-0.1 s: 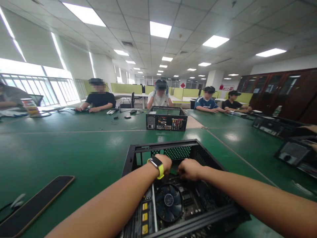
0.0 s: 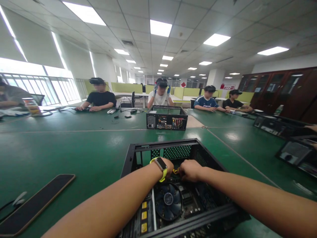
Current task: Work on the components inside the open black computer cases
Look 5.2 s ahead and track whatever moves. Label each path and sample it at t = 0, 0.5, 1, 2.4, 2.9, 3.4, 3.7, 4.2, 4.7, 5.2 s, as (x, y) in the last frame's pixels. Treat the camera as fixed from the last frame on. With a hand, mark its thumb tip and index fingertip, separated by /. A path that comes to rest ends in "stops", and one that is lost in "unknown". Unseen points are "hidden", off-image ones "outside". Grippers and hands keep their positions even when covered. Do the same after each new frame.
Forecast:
black computer case with dark fan: (181, 192) (181, 192) hidden (166, 118) stops
black computer case with round-logo fan: (299, 157) (299, 157) (299, 157) (299, 157) (266, 159) (242, 160) (197, 185) (182, 185) stops
green RAM stick: (175, 175) (177, 164) (168, 171) hidden hidden hidden hidden hidden hidden hidden
green RAM stick: hidden hidden hidden hidden hidden (131, 185) (176, 123) (179, 140) (181, 154) (174, 167)
left hand: (163, 182)/(168, 176) (171, 169)/(168, 167) unknown

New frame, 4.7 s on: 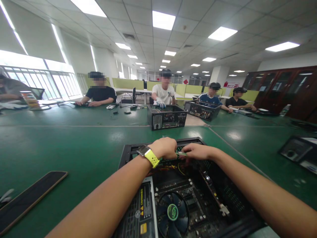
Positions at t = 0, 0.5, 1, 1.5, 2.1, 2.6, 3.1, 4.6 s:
black computer case with round-logo fan: (186, 192) (186, 192) (186, 192) (186, 192) (186, 192) (186, 192) (172, 164) (167, 107)
black computer case with turquoise fan: (300, 153) (300, 153) (300, 153) (300, 153) (300, 153) (300, 153) (300, 153) (266, 168)
green RAM stick: (180, 154) (172, 168) (175, 175) (176, 173) (176, 170) (172, 166) (167, 162) hidden
left hand: (176, 157)/(173, 156) (163, 173)/(163, 168) (160, 181)/(163, 178) unknown
right hand: (184, 160)/(180, 160) (184, 175)/(185, 175) (181, 176)/(180, 177) (185, 181)/(180, 177) (182, 180)/(184, 177) (185, 200)/(182, 189) (182, 171)/(179, 166) (240, 163)/(242, 162)

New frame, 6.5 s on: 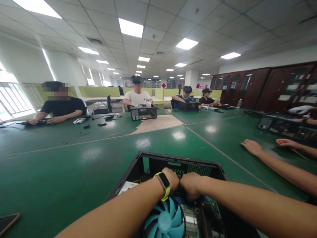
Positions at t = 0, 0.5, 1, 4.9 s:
black computer case with turquoise fan: (173, 202) (173, 202) (135, 149) (136, 111)
green RAM stick: (180, 182) (175, 191) hidden hidden

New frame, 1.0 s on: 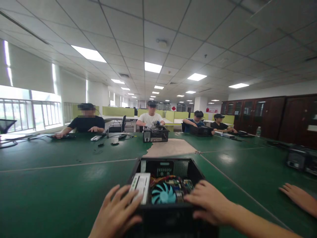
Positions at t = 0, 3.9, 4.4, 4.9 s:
black computer case with turquoise fan: (167, 192) (152, 134) stops
black computer case with red card and silver power supply: (302, 160) (302, 160) (231, 177) (230, 198)
right hand: (193, 216)/(182, 201) (222, 197)/(226, 195) (211, 174)/(212, 171) (180, 194)/(183, 198)

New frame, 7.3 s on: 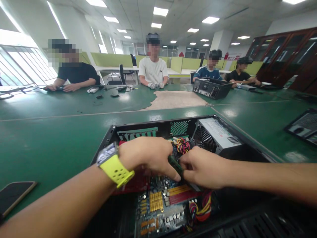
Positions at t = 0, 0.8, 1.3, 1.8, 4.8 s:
black computer case with red card and silver power supply: (183, 178) (183, 178) (202, 206) (172, 138) (157, 83)
green RAM stick: (176, 166) (189, 177) hidden hidden hidden
left hand: (181, 182)/(165, 171) (175, 202)/(176, 190) outside/(175, 223) (105, 160)/(106, 147) (175, 167)/(177, 159)
right hand: (187, 180)/(189, 181) (204, 189)/(202, 184) unknown

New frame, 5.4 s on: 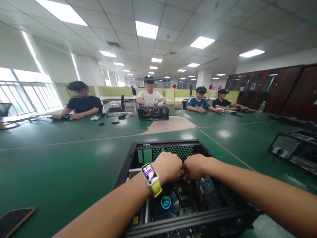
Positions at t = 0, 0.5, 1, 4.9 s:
black computer case with blue card: (181, 192) (160, 157) (153, 118) (153, 118)
black computer case with red card and blue-hub fan: (295, 151) (295, 151) (295, 151) (158, 154)
left hand: (178, 175)/(174, 172) (142, 171)/(149, 155) (143, 172)/(142, 161) (129, 174)/(137, 170)
right hand: (187, 183)/(189, 177) (174, 151)/(171, 143) (175, 158)/(177, 142) (180, 162)/(179, 155)

